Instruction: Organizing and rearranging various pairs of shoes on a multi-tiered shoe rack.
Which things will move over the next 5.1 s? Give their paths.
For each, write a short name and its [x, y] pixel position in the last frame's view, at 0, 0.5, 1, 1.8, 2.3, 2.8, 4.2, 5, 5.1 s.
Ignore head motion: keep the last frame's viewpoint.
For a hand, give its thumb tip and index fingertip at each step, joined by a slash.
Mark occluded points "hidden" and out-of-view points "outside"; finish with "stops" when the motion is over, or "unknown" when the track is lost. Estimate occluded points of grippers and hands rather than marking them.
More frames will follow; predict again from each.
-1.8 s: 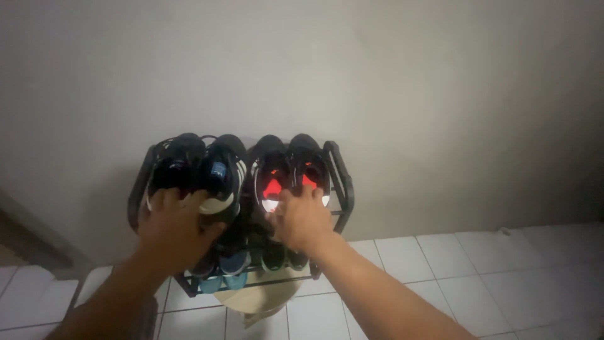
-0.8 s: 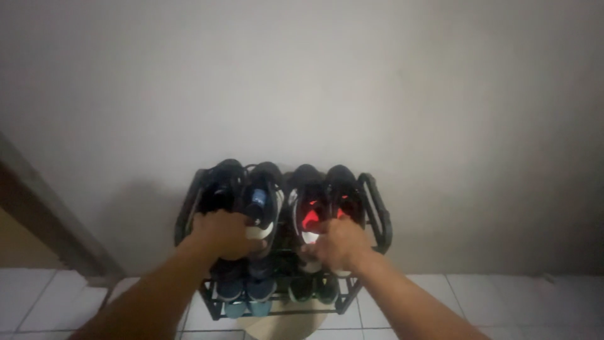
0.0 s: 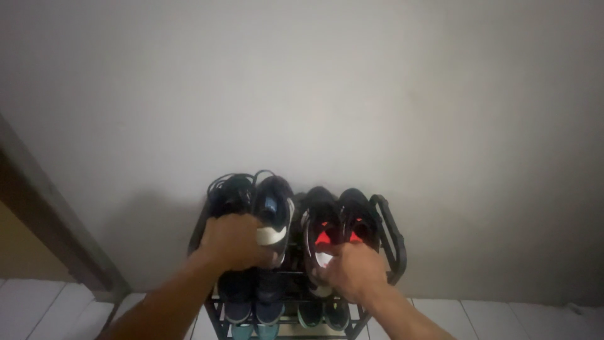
black sneakers with plain white heel tabs (pair): [249, 217] [245, 162] [279, 159] [352, 227] [352, 232] stops
black sneakers with red Adidas logos (pair): [341, 231] [280, 240] [260, 252] [268, 231] stops
left hand: [272, 260]/[253, 246] [272, 211]/[244, 208] [309, 217]/[277, 212] [375, 279]/[356, 271] [345, 276]/[342, 250] [335, 281]/[334, 264] [266, 318]/[255, 293] [287, 305]/[272, 274] [287, 302]/[273, 264]
right hand: [319, 275]/[330, 275] [257, 285]/[273, 280] [235, 278]/[246, 257] [389, 249]/[384, 228] [366, 282]/[364, 253] [372, 283]/[367, 259] [336, 317]/[342, 284] [329, 299]/[324, 283] [327, 296]/[324, 283]

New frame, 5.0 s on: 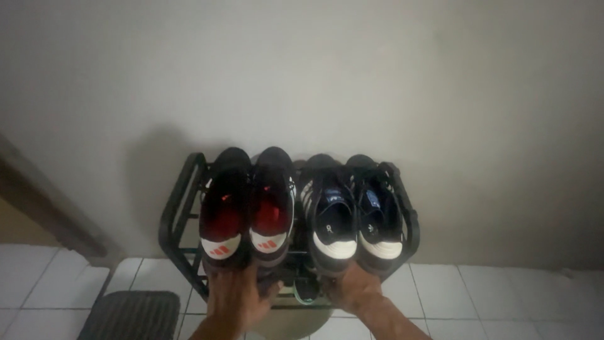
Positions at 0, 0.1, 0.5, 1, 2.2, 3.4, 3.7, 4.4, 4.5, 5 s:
all-black sneakers (pair): hidden hidden hidden [254, 248] [259, 228] [272, 224] [271, 235] [271, 234] [271, 238] [269, 250]
black and cream Kipsta shoes (pair): hidden hidden hidden [336, 248] [354, 240] [358, 234] [354, 229] [352, 235] [352, 235] [355, 239]
left hand: [278, 285]/[260, 252] [278, 281]/[262, 241] [269, 267]/[258, 236] [274, 251]/[250, 242] [286, 237]/[268, 206] [289, 231]/[273, 204] [292, 239]/[274, 219] [283, 234]/[273, 218] [282, 237]/[271, 223] [285, 242]/[268, 241]
right hand: [324, 279]/[319, 261] [322, 276]/[319, 261] [327, 275]/[328, 270] [327, 263]/[340, 248] [334, 254]/[357, 227] [345, 232]/[354, 231] [341, 227]/[355, 227] [350, 228]/[361, 234] [350, 231]/[361, 233] [337, 234]/[355, 236]

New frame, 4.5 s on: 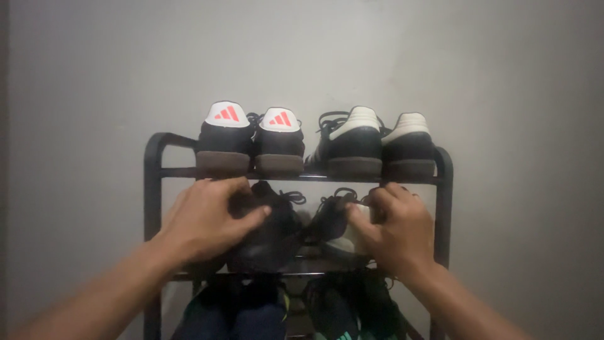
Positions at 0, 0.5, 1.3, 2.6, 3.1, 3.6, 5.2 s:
all-black sneakers (pair): [248, 227] [243, 227] [249, 231] [225, 242] [178, 219] [23, 310] hidden
black and cream Kipsta shoes (pair): [361, 229] [364, 228] [364, 229] [368, 234] [363, 236] [303, 243] [258, 251]
left hand: [263, 215]/[250, 205] [265, 202]/[243, 213] [266, 209]/[248, 201] [237, 195]/[233, 196] [164, 179]/[162, 181] [55, 200]/[22, 214] unknown
right hand: [353, 208]/[370, 216] [337, 212]/[363, 217] [334, 217]/[354, 211] [352, 214]/[375, 223] [350, 222]/[370, 234] [269, 227]/[296, 241] [222, 244]/[241, 237]

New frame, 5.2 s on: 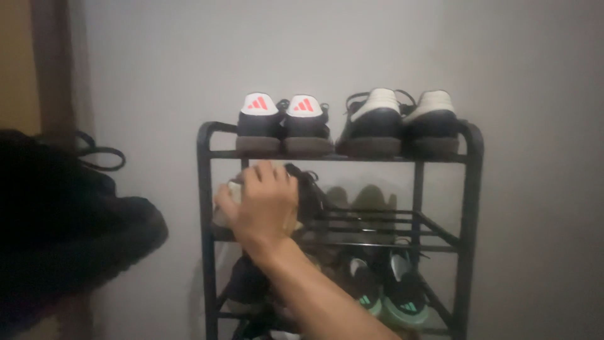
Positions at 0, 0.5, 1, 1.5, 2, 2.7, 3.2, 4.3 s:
all-black sneakers (pair): hidden hidden [94, 209] [387, 181] [379, 189] [393, 197] [399, 192] [395, 180]
right hand: [226, 188]/[240, 182] [217, 198]/[242, 173] [306, 163]/[313, 152] [521, 51]/[459, 40] [460, 217]/[421, 151] [451, 215]/[433, 179] [431, 199]/[435, 172] [426, 198]/[436, 157]

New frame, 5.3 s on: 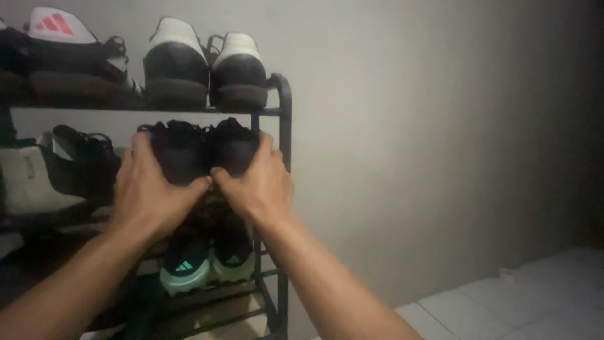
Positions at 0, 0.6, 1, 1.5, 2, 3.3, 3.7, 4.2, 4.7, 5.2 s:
all-black sneakers (pair): [203, 159] [203, 155] [204, 160] [198, 163] [195, 164] [188, 158] stops
black and cream Kipsta shoes (pair): [33, 179] [33, 179] [33, 179] [33, 179] [33, 179] outside outside outside [12, 178] [24, 179]
left hand: [207, 185]/[155, 142] [196, 187]/[143, 141] [211, 191]/[149, 145] [195, 199]/[151, 149] [188, 197]/[139, 146] outside outside outside outside outside
right hand: [217, 172]/[259, 139] [233, 168]/[265, 132] [222, 175]/[260, 138] [205, 180]/[248, 135] [209, 180]/[257, 137] outside outside [9, 232]/outside [35, 225]/[21, 122] [57, 229]/[50, 127]

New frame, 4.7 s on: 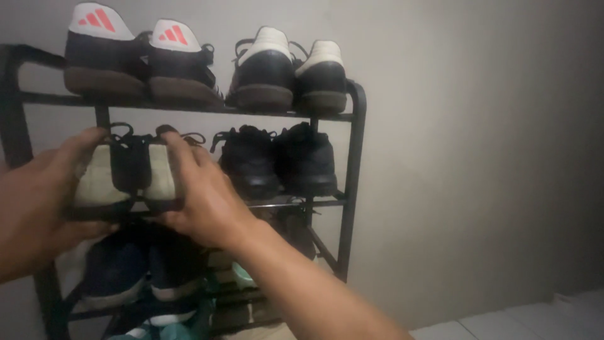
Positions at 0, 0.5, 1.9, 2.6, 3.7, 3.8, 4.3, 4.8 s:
all-black sneakers (pair): [278, 162] [278, 162] [277, 172] [276, 174] [263, 174] stops
black and cream Kipsta shoes (pair): [135, 175] [142, 176] [123, 178] stops
black cleats with mint soles (pair): [260, 255] [260, 255] [260, 255] [260, 255] [260, 255] [260, 255] [272, 265] [255, 265]
left hand: [100, 232]/[96, 131] [101, 234]/[93, 135] [259, 218]/[257, 146] [268, 205]/[261, 141] [227, 311]/[207, 248] [242, 315]/[225, 241] [256, 305]/[239, 252] [220, 311]/[216, 252]
right hand: [168, 217]/[168, 130] [181, 221]/[184, 135] [302, 184]/[340, 145] [294, 184]/[321, 150] [262, 269]/[291, 227] [271, 283]/[298, 233] [282, 286]/[303, 239] [265, 293]/[287, 249]

